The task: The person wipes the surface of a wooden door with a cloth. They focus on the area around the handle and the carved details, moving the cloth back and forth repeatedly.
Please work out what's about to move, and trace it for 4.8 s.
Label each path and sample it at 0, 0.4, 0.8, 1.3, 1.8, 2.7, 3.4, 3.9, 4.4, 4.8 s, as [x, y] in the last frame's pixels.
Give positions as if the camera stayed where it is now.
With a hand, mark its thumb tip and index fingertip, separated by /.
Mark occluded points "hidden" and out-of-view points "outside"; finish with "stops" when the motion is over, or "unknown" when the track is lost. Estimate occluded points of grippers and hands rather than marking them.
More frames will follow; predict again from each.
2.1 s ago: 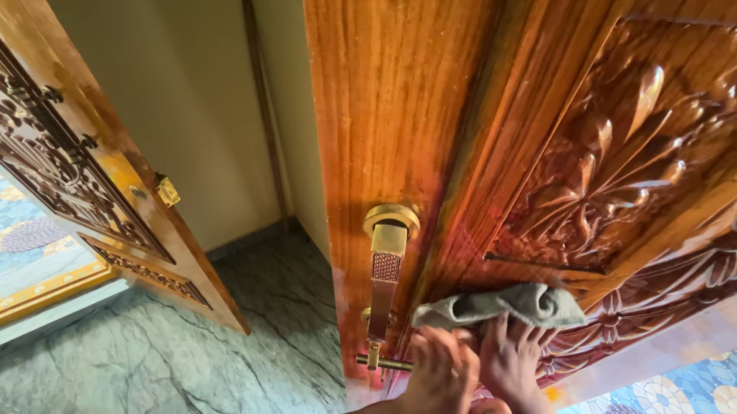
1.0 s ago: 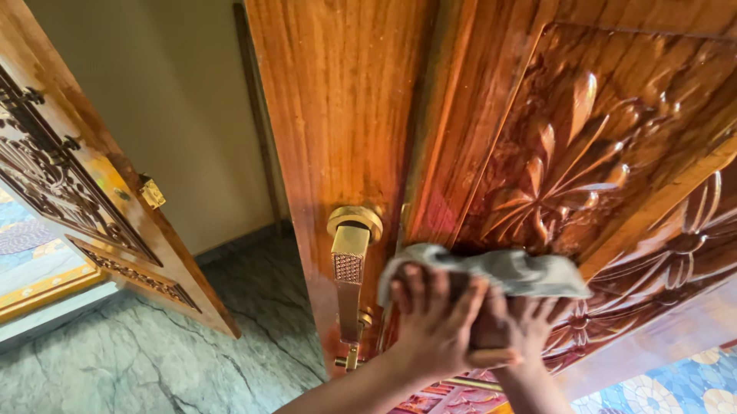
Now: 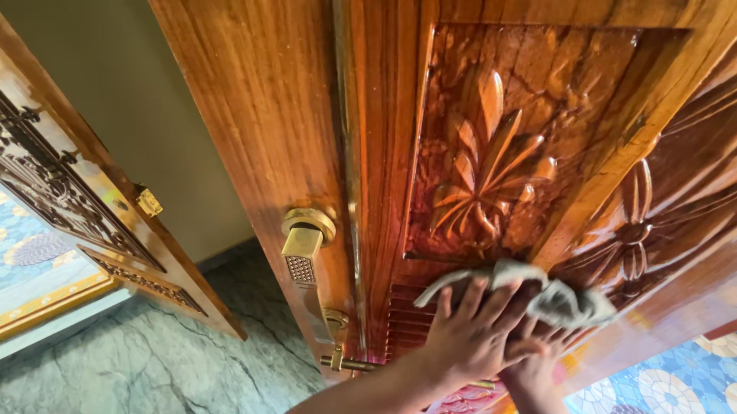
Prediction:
grey cleaning cloth: [524, 292] [496, 286] [549, 325] [626, 277] [587, 335] [500, 240] [435, 262] [392, 312] [323, 290] [309, 288]
left hand: [543, 354]/[528, 286] [527, 344]/[480, 273] [575, 370]/[560, 308] [659, 347]/[624, 266] [613, 393]/[602, 323] [505, 314]/[495, 234] [424, 327]/[404, 259] [388, 368]/[373, 324] [295, 333]/[282, 283] [289, 331]/[259, 283]
right hand: [488, 324]/[525, 293] [490, 323]/[496, 291] [521, 342]/[548, 315] [594, 308]/[625, 270] [557, 361]/[583, 320] [472, 283]/[519, 236] [413, 292]/[444, 252] [380, 356]/[381, 318] [316, 324]/[322, 287] [292, 327]/[302, 287]

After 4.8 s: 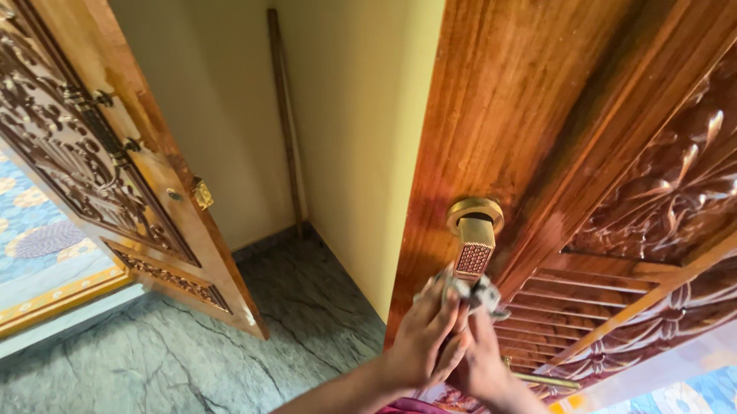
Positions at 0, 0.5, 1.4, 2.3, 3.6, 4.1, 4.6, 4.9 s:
grey cleaning cloth: [474, 294] [450, 328] [450, 325] [460, 307] [440, 333] [445, 320] [424, 254] [410, 287]
left hand: [468, 340]/[451, 289] [443, 362]/[442, 323] [442, 360]/[443, 329] [442, 333]/[439, 297] [428, 350]/[429, 310] [432, 337]/[430, 309] [390, 282]/[395, 235] [379, 302]/[380, 272]
right hand: [440, 334]/[442, 292] [425, 361]/[436, 322] [420, 362]/[425, 328] [436, 325]/[447, 294] [418, 362]/[424, 333] [417, 348]/[424, 316] [389, 316]/[405, 277] [396, 331]/[405, 308]

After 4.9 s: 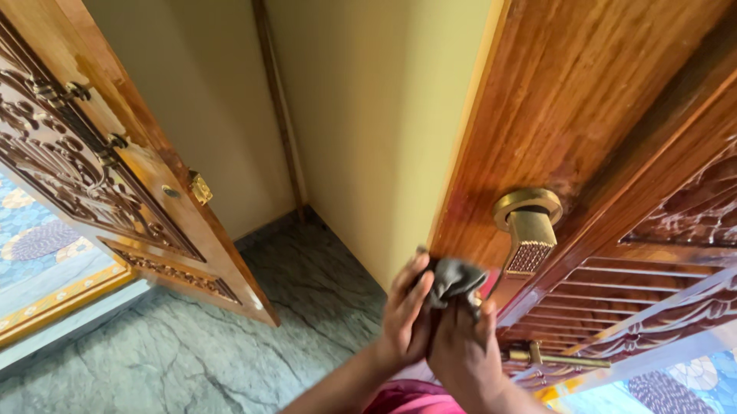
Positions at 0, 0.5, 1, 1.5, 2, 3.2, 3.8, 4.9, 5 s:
grey cleaning cloth: [454, 281] [474, 258] [468, 361] [520, 297] [540, 291] [710, 277] [720, 298] [663, 302] [641, 314]
left hand: [425, 302]/[428, 271] [442, 286]/[455, 266] [454, 380]/[469, 378] [510, 324]/[534, 311] [604, 362]/[621, 347] outside outside [708, 349]/[724, 312] [684, 362]/[695, 324]
right hand: [437, 327]/[444, 302] [441, 303]/[453, 277] [458, 390]/[450, 361] [489, 335]/[489, 307] [523, 315]/[521, 288] [668, 317]/[699, 286] [678, 328]/[699, 300] [641, 332]/[651, 307] [630, 342]/[632, 324]

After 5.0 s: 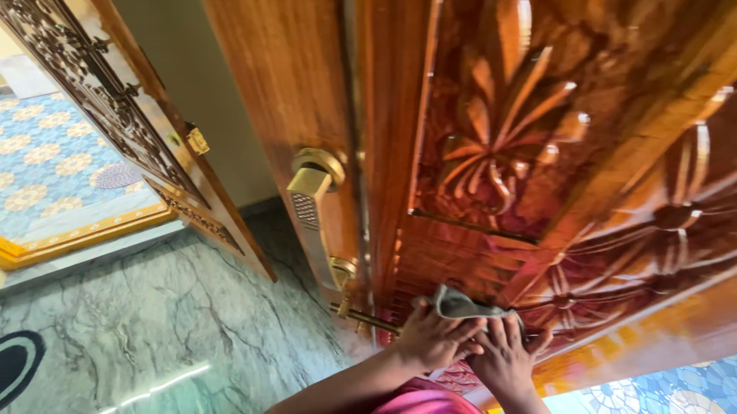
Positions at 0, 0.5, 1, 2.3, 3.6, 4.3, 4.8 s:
grey cleaning cloth: [474, 308] [414, 270] [437, 285] [410, 258] [414, 227] [426, 276] [433, 294]
left hand: [484, 355]/[488, 317] [416, 315]/[415, 274] [433, 331]/[440, 285] [409, 309]/[406, 256] [421, 292]/[417, 229] [421, 311]/[419, 275] [427, 333]/[436, 302]
right hand: [476, 338]/[479, 321] [412, 307]/[419, 283] [427, 313]/[439, 302] [403, 296]/[415, 279] [408, 272]/[421, 262] [426, 310]/[425, 293] [436, 323]/[441, 308]

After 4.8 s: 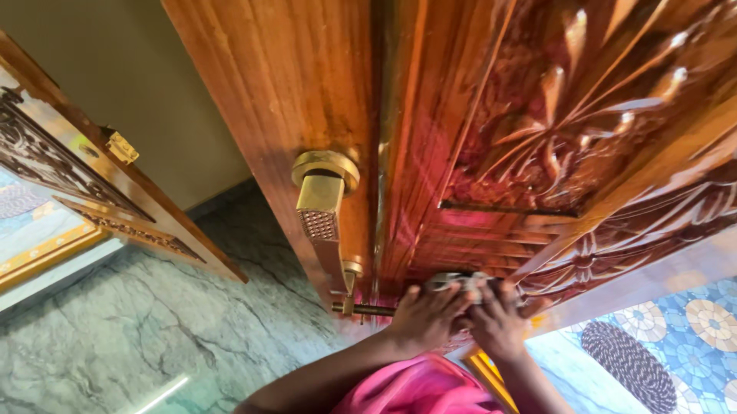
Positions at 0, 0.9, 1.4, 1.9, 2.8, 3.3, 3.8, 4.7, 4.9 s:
grey cleaning cloth: [463, 283] [428, 183] [412, 271] [397, 267] [312, 271] [306, 219] [297, 309] [502, 340] [515, 341]
left hand: [467, 326]/[470, 292] [455, 299]/[391, 206] [438, 344]/[409, 278] [378, 322]/[388, 282] [290, 299]/[286, 268] [300, 251]/[299, 224] [288, 303]/[287, 283] [419, 331]/[425, 323] [437, 330]/[430, 288]
right hand: [470, 311]/[473, 295] [405, 238]/[407, 199] [420, 303]/[423, 271] [392, 291]/[418, 259] [326, 316]/[320, 290] [313, 281]/[312, 255] [315, 327]/[328, 327] [580, 343]/[581, 324] [592, 346]/[585, 332]

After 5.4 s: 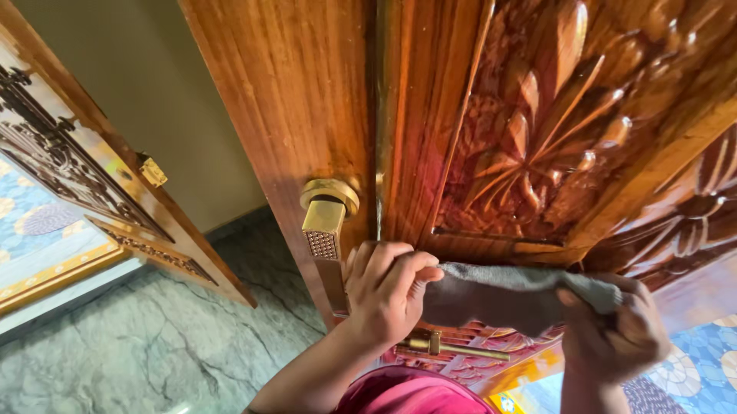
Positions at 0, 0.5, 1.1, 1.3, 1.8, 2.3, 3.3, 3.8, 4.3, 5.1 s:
grey cleaning cloth: [512, 296] [530, 306] [494, 271] [498, 275] [507, 260] [494, 261] [460, 297] [520, 286] [563, 272] [623, 305]
left hand: [442, 261]/[430, 258] [454, 310]/[443, 279] [430, 246]/[442, 241] [450, 272]/[462, 258] [511, 305]/[458, 243] [471, 276]/[449, 241] [449, 313]/[424, 284] [499, 302]/[494, 275] [539, 293]/[544, 261] [609, 325]/[621, 293]
right hand: [564, 283]/[587, 282] [598, 277]/[636, 284] [551, 269]/[549, 283] [543, 274]/[559, 268] [560, 279]/[572, 273] [526, 282]/[549, 261] [453, 321]/[472, 294] [503, 309]/[560, 287] [549, 297]/[599, 267] [600, 332]/[670, 301]

